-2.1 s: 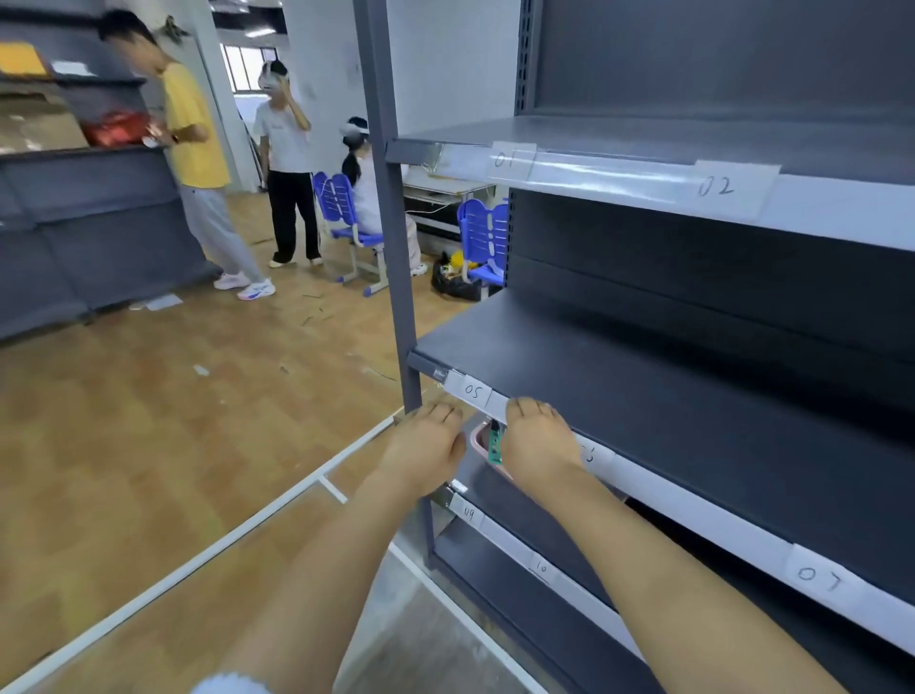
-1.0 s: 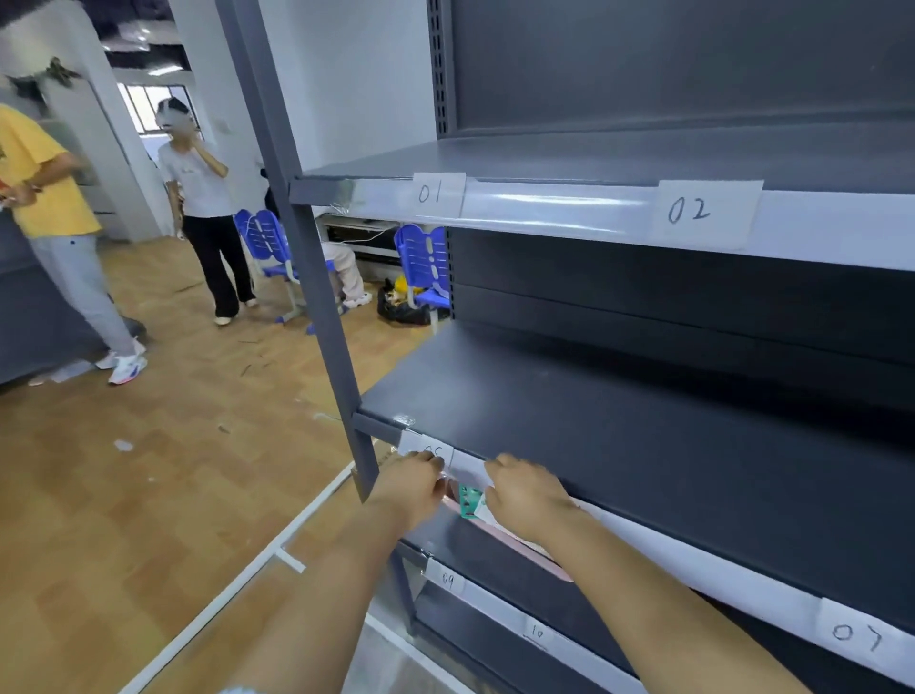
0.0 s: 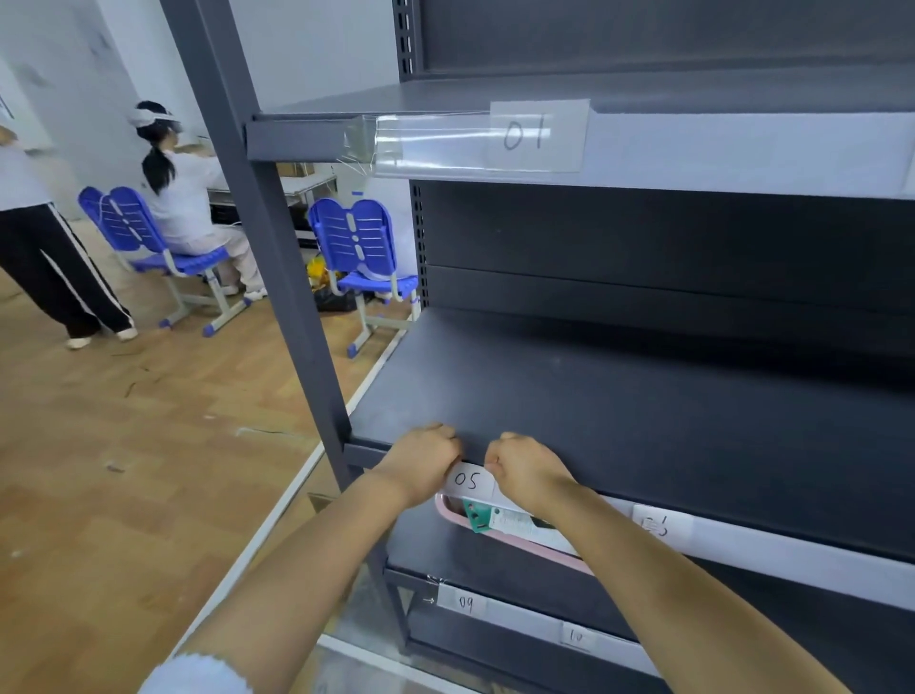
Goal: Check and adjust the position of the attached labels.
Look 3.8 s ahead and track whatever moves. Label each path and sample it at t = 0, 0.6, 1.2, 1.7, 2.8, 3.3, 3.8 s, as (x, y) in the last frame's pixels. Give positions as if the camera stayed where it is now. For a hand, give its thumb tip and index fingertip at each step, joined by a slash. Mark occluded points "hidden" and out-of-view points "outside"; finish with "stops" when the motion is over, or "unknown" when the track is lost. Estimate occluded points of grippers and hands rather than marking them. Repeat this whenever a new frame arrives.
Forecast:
left hand: (447, 447)/(450, 449) (445, 453)/(448, 457) (505, 457)/(513, 463) (637, 495)/(641, 490) (623, 487)/(622, 498) (662, 491)/(656, 485) (855, 560)/(829, 549)
right hand: (505, 458)/(495, 458) (517, 475)/(494, 456) (603, 461)/(590, 470) (720, 509)/(709, 512) (734, 529)/(708, 524) (729, 512)/(711, 505) outside

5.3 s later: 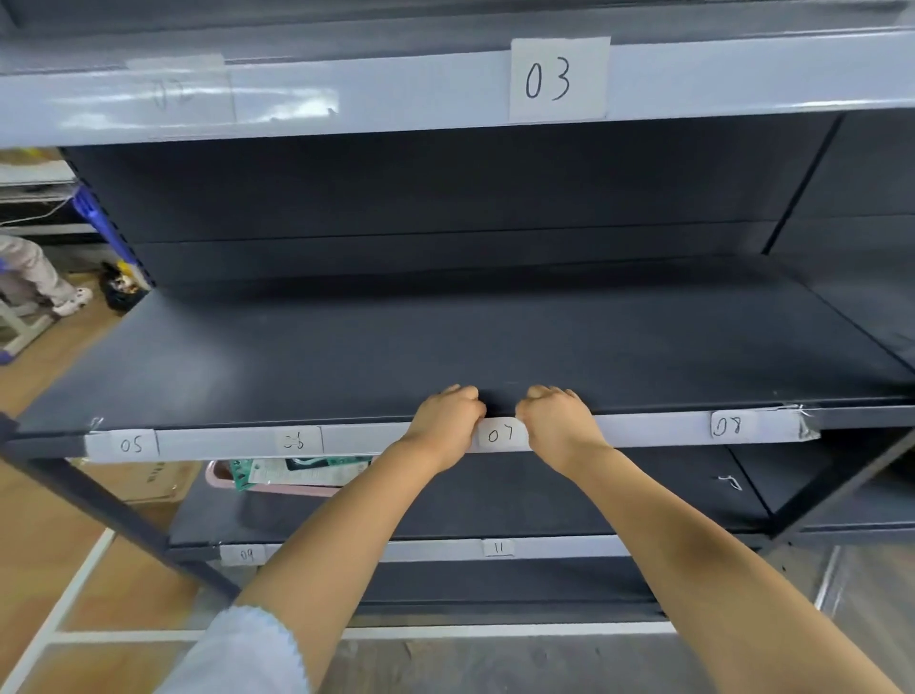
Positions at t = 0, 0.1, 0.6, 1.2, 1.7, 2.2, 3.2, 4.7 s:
left hand: (465, 413)/(470, 420) (459, 416)/(467, 421) (456, 426)/(467, 425) (510, 437)/(515, 438) (704, 417)/(692, 428) (722, 408)/(712, 412) (700, 399)/(698, 403) outside
right hand: (547, 420)/(526, 424) (547, 422)/(526, 426) (555, 475)/(537, 456) (631, 430)/(611, 407) (829, 428)/(810, 434) (793, 412)/(770, 407) (782, 407)/(771, 412) outside

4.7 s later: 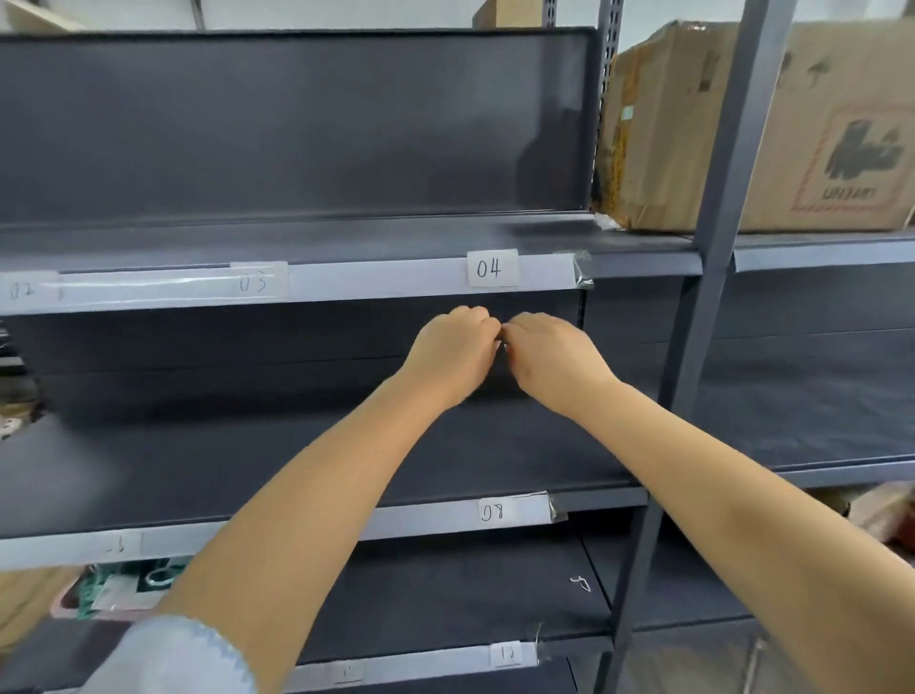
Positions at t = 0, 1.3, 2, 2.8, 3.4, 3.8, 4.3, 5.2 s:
paper label 04: (492, 268) (493, 269) (494, 271) (481, 269) (471, 268) stops
left hand: (497, 326)/(488, 332) (463, 236)/(468, 256) (468, 248)/(472, 258) (329, 268)/(327, 286) (192, 260)/(208, 271) (204, 256)/(223, 268) (212, 254)/(235, 260) (215, 260)/(227, 272)
right hand: (512, 337)/(507, 343) (515, 239)/(509, 251) (525, 250)/(523, 268) (450, 264)/(438, 263) (302, 265)/(304, 276) (305, 255)/(287, 283) (308, 259)/(301, 276) (290, 262)/(285, 266)

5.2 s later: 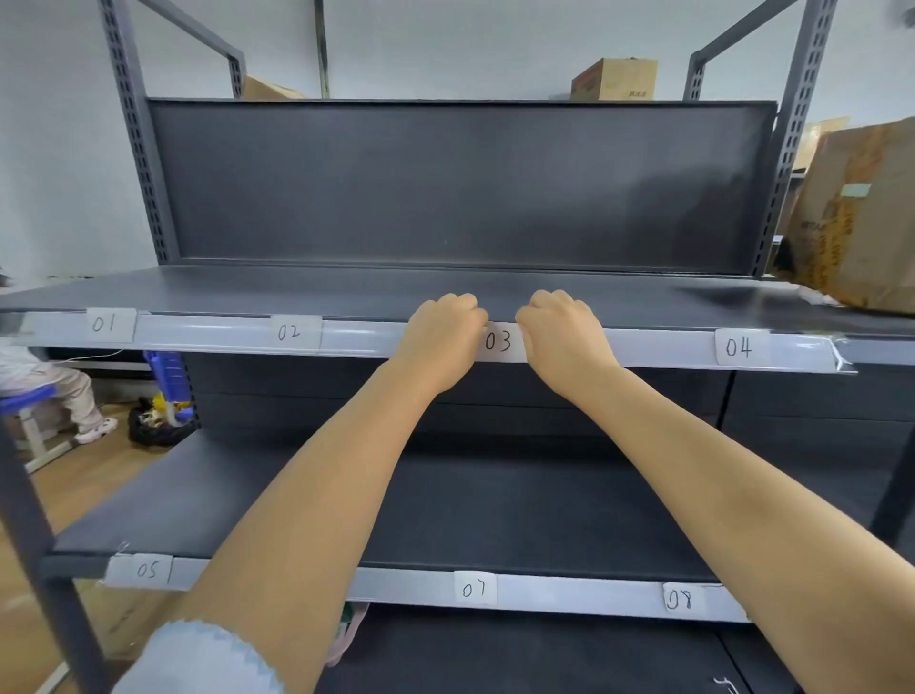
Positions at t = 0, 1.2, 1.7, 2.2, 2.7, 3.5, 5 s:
paper label 03: (500, 341) (525, 342) stops
left hand: (467, 318)/(471, 328) (235, 302)/(245, 316) (240, 314)/(227, 329) (248, 312)/(268, 317) (254, 314)/(278, 317) (64, 311)/(85, 315) (74, 308)/(93, 311)
right hand: (540, 325)/(528, 327) (324, 310)/(335, 317) (321, 309)/(329, 326) (339, 315)/(333, 324) (342, 326)/(323, 331) (187, 307)/(187, 324) (160, 315)/(132, 321)

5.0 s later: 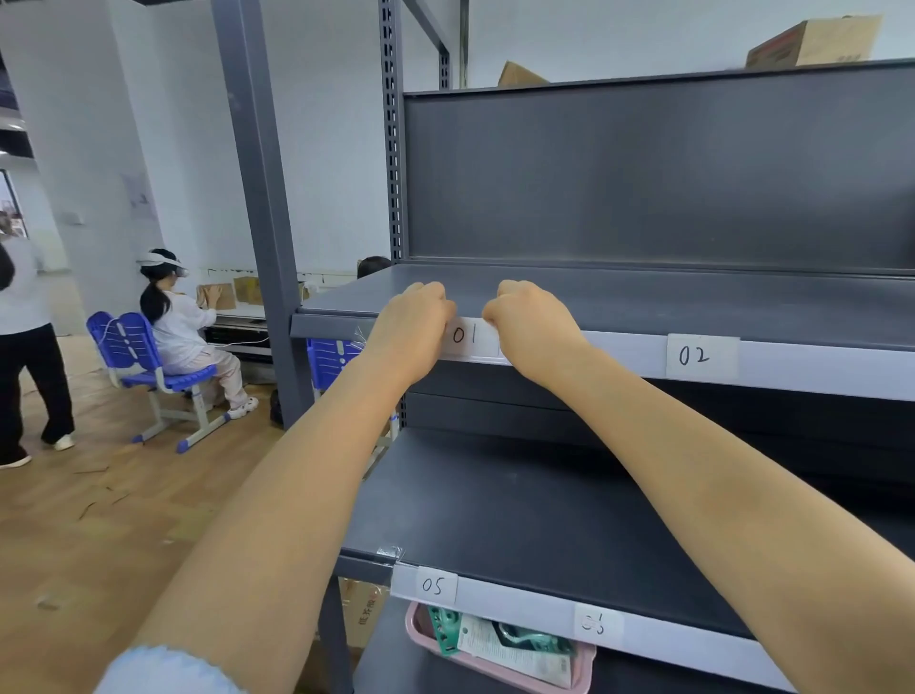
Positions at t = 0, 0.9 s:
left hand: (433, 313)/(440, 316) (482, 351)/(474, 349)
right hand: (524, 324)/(508, 330) (511, 386)/(502, 357)

